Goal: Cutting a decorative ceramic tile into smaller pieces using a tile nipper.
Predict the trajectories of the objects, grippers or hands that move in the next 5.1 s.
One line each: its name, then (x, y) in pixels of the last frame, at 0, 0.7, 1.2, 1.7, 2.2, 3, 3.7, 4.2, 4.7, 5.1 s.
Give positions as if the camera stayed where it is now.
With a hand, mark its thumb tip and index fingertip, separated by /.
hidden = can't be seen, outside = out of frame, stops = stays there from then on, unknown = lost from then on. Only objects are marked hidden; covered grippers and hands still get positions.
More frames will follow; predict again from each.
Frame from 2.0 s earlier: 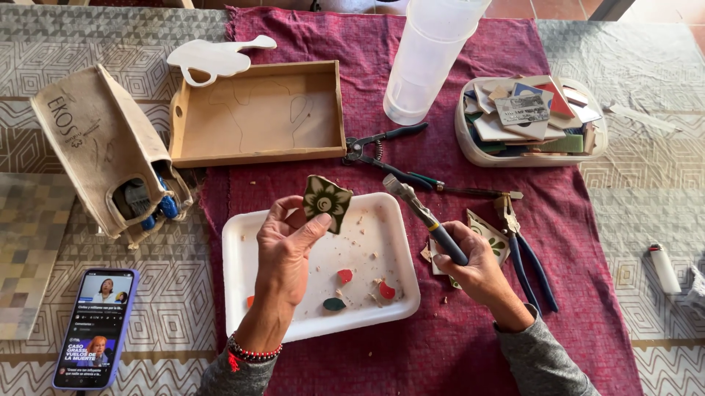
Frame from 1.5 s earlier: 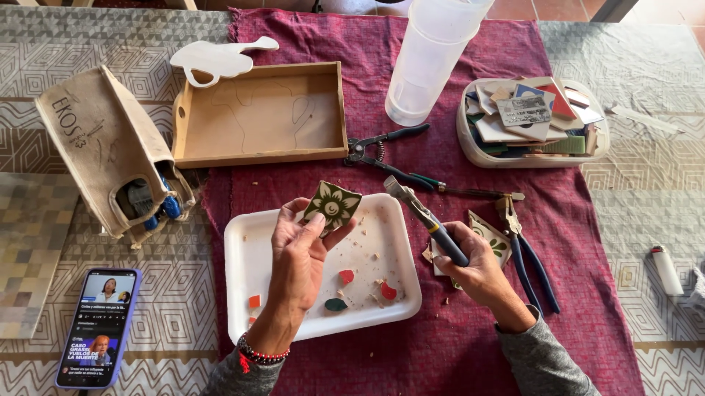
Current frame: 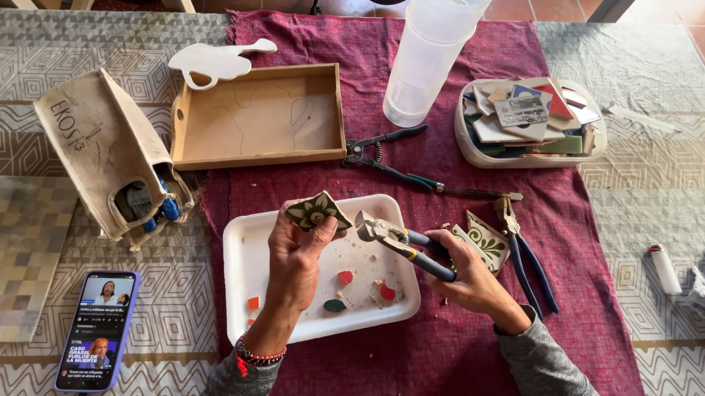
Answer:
green flower-patterned ceramic tile: (318, 215) (325, 213) (322, 214) (323, 217) (324, 214) (323, 215) (324, 213) (342, 209) (347, 211) (350, 214)
left hand: (334, 221)/(322, 210) (347, 228)/(328, 213) (344, 227)/(326, 215) (347, 228)/(329, 213) (344, 231)/(328, 210) (344, 231)/(328, 209) (340, 231)/(311, 187) (344, 231)/(323, 192) (348, 233)/(329, 192) (353, 238)/(332, 194)

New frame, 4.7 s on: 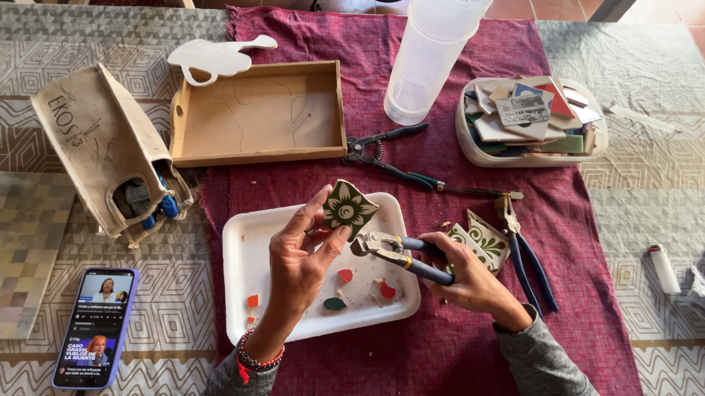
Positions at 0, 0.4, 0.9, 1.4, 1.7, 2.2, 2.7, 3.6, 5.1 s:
green flower-patterned ceramic tile: (347, 210) (350, 213) (350, 215) (346, 209) (334, 217) (339, 218) (342, 220) (343, 221) (337, 222)
left hand: (348, 232)/(329, 190) (353, 237)/(333, 192) (353, 240)/(333, 197) (345, 234)/(324, 190) (335, 228)/(313, 200) (344, 230)/(328, 196) (347, 233)/(329, 199) (348, 232)/(333, 197) (348, 231)/(328, 208)

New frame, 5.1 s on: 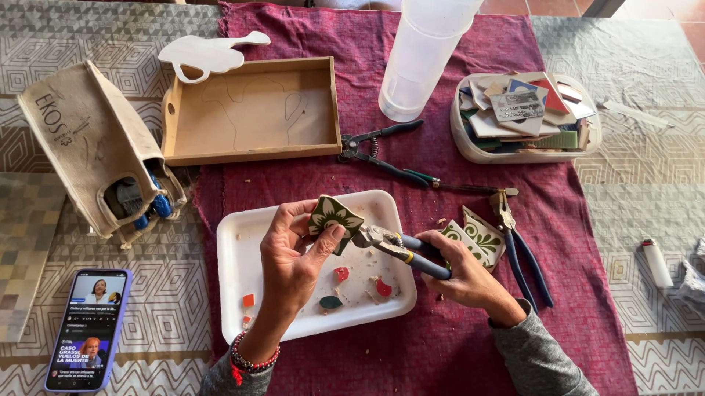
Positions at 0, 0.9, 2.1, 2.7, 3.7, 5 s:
tile nipper with blue and yellow handles: (401, 247) (408, 235) (403, 249) (404, 251) (406, 243) (400, 250)
left hand: (346, 230)/(325, 207) (333, 227)/(319, 205) (347, 234)/(332, 201) (345, 232)/(330, 199) (333, 220)/(332, 214) (344, 231)/(328, 216)

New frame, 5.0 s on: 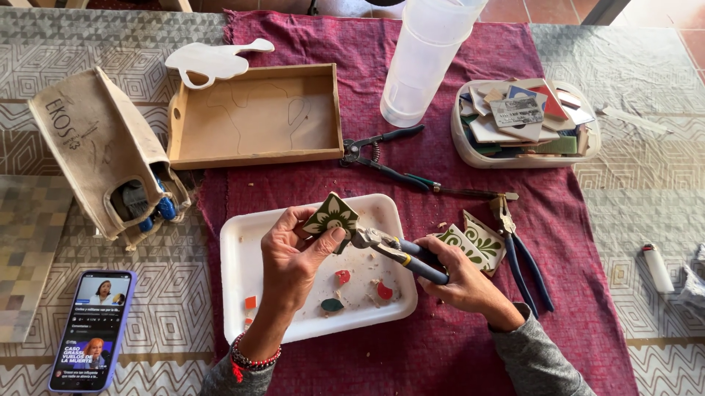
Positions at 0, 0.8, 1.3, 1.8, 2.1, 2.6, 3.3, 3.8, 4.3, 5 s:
left hand: (344, 231)/(329, 217) (336, 229)/(324, 215) (340, 229)/(311, 182) (305, 207)/(322, 197) (345, 238)/(326, 191) (321, 218)/(320, 188) (279, 205)/(323, 189) (283, 207)/(322, 188) (289, 207)/(323, 190) (299, 210)/(321, 192)
right hand: (424, 284)/(411, 255) (425, 284)/(410, 253) (427, 278)/(414, 245) stops

